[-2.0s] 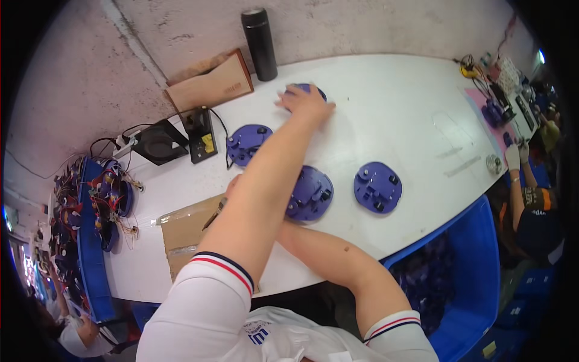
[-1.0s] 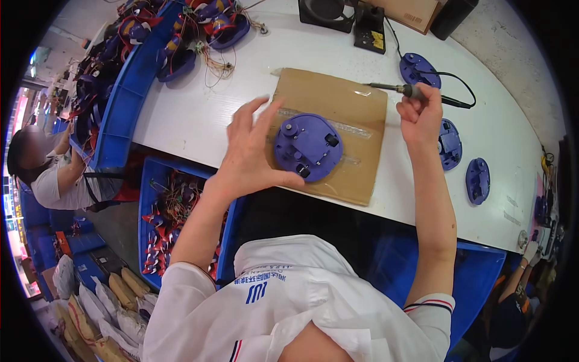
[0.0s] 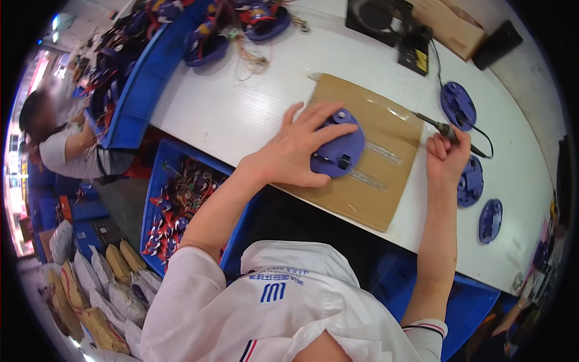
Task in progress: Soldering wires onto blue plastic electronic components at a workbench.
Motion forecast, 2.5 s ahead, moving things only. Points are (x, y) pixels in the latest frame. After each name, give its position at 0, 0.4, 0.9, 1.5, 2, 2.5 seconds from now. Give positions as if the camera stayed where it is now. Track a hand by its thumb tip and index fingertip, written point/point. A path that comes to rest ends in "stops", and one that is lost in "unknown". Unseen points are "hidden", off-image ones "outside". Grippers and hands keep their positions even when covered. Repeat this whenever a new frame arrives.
soldering iron: (448, 132) (459, 129) (466, 134) (455, 132) (452, 129) (447, 133)
red and purple toy shell with wires: hidden hidden (172, 191) (114, 100) (205, 42) (205, 94)
left hand: (330, 170)/(347, 121) (178, 168)/(179, 166) (173, 197)/(167, 188) (99, 138)/(106, 104) (200, 62)/(203, 25) (311, 205)/(323, 200)
right hand: (455, 128)/(451, 132) (465, 128)/(458, 128) (470, 129)/(464, 128) (461, 130)/(457, 132) (460, 130)/(452, 127) (457, 132)/(449, 128)

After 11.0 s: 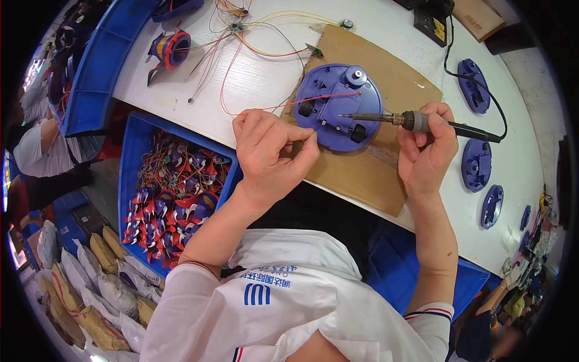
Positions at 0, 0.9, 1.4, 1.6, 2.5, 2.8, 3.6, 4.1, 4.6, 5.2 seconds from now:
soldering iron: (416, 121) (431, 119) (453, 113) (460, 119) (458, 117) (452, 115) (532, 98) (533, 131) (462, 120) (462, 114)
round blue plastic wheeled base: (338, 107) (338, 107) (338, 107) (347, 104) (283, 51) (272, 42) outside stops
round blue plastic wheeled base: (473, 86) (473, 86) (473, 86) (473, 86) (473, 86) (473, 86) (472, 84) (443, 106) (365, 113) (365, 113)
red and purple toy shell with wires: (169, 50) (169, 50) (169, 50) (169, 50) (261, 29) (263, 27) outside stops
right hand: (432, 113)/(425, 111) (449, 113)/(438, 109) (470, 114)/(459, 109) (477, 118)/(466, 113) (474, 115)/(465, 111) (464, 111)/(461, 110) (536, 103)/(534, 106) (539, 136)/(535, 134) (469, 120)/(465, 126) (471, 115)/(463, 117)

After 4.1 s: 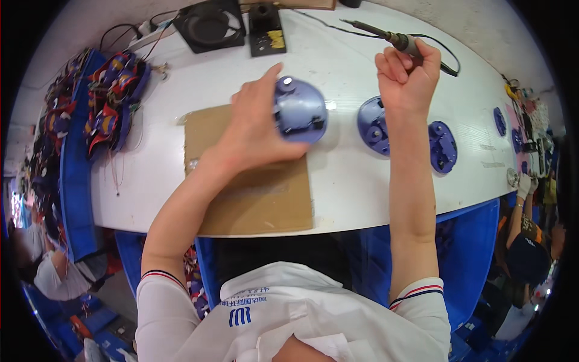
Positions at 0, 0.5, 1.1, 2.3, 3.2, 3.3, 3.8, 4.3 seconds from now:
soldering iron: (405, 43) (336, 101) (335, 95) (342, 99) (324, 112) (324, 113) (285, 149) (278, 154)
round blue plastic wheeled base: (295, 110) (233, 167) stops
red and purple toy shell with wires: hidden hidden (199, 279) (120, 179) (102, 202) stops
left hand: (301, 140)/(277, 71) (130, 232)/(123, 226) (202, 288)/(189, 268) (118, 195)/(113, 165) (191, 183)/(191, 181) (192, 183)/(192, 181) (216, 202)/(209, 190) (220, 201)/(216, 196)
right hand: (418, 41)/(407, 45) (343, 95)/(341, 104) (342, 89)/(337, 97) (351, 93)/(342, 98) (334, 100)/(324, 106) (334, 101)/(324, 105) (295, 128)/(288, 131) (286, 136)/(283, 139)

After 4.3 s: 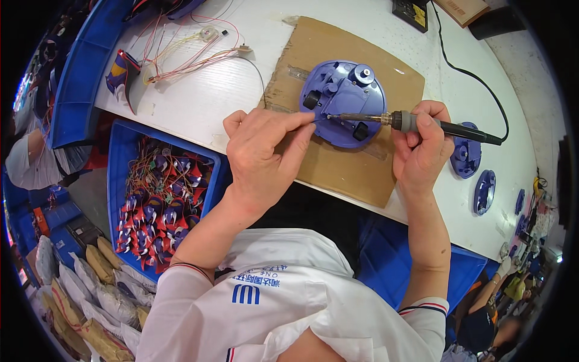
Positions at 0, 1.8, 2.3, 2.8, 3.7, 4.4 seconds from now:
soldering iron: (404, 121) (407, 123) (405, 123) (403, 122) (424, 122) (445, 108)

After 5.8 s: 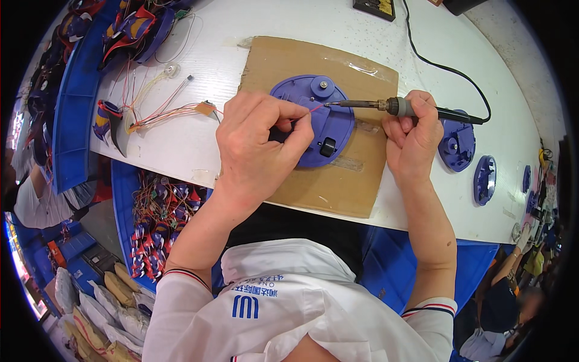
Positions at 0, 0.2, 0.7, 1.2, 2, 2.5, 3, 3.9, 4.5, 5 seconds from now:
soldering iron: (401, 107) (398, 105) (401, 107) (398, 106) (399, 107) (400, 106) (402, 107) (428, 107) (431, 101) (427, 100)
round blue plastic wheeled base: (310, 120) (310, 120) (310, 120) (310, 120) (310, 120) (310, 120) (310, 120) (322, 118) (323, 108) (227, 99)
right hand: (417, 96)/(409, 100) (417, 96)/(411, 100) (417, 97)/(410, 100) (416, 95)/(410, 100) (418, 92)/(413, 101) (418, 92)/(412, 100) (421, 95)/(412, 100) (439, 97)/(433, 107) stops

